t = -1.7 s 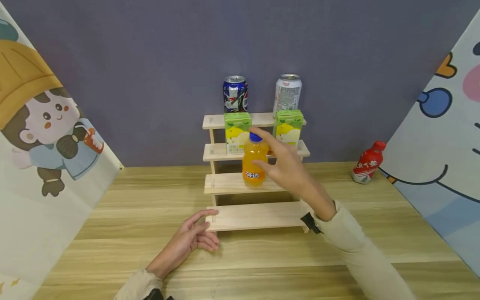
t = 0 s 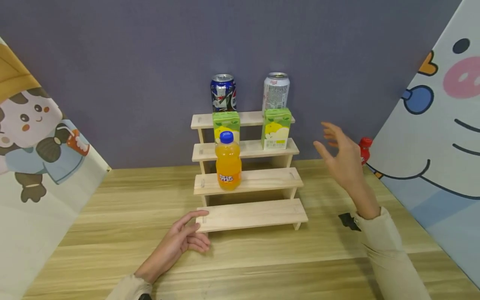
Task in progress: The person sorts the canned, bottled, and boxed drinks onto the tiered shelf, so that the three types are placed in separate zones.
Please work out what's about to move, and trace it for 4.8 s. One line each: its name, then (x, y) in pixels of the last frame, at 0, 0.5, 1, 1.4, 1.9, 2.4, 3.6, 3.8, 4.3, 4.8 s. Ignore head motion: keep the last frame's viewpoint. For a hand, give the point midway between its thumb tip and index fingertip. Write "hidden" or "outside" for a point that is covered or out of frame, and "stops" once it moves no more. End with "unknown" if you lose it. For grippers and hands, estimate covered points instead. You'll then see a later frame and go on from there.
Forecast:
red and white drink bottle: (364, 153) (364, 153) (364, 153) (364, 153) (355, 160) (355, 161) (332, 157) (329, 156) (327, 156) (323, 156)
right hand: (322, 134) (343, 134) (364, 135) (367, 142) (365, 147) (362, 149) (337, 147) (334, 145) (330, 145) (323, 142)

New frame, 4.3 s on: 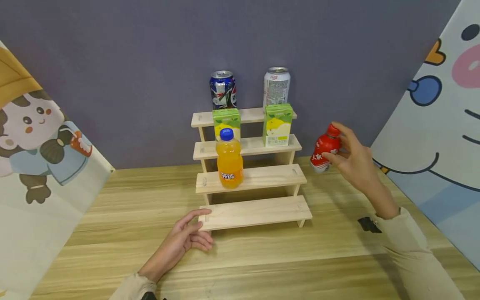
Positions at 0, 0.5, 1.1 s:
red and white drink bottle: (325, 149) (318, 147) (294, 149)
right hand: (332, 140) (325, 137) (299, 138)

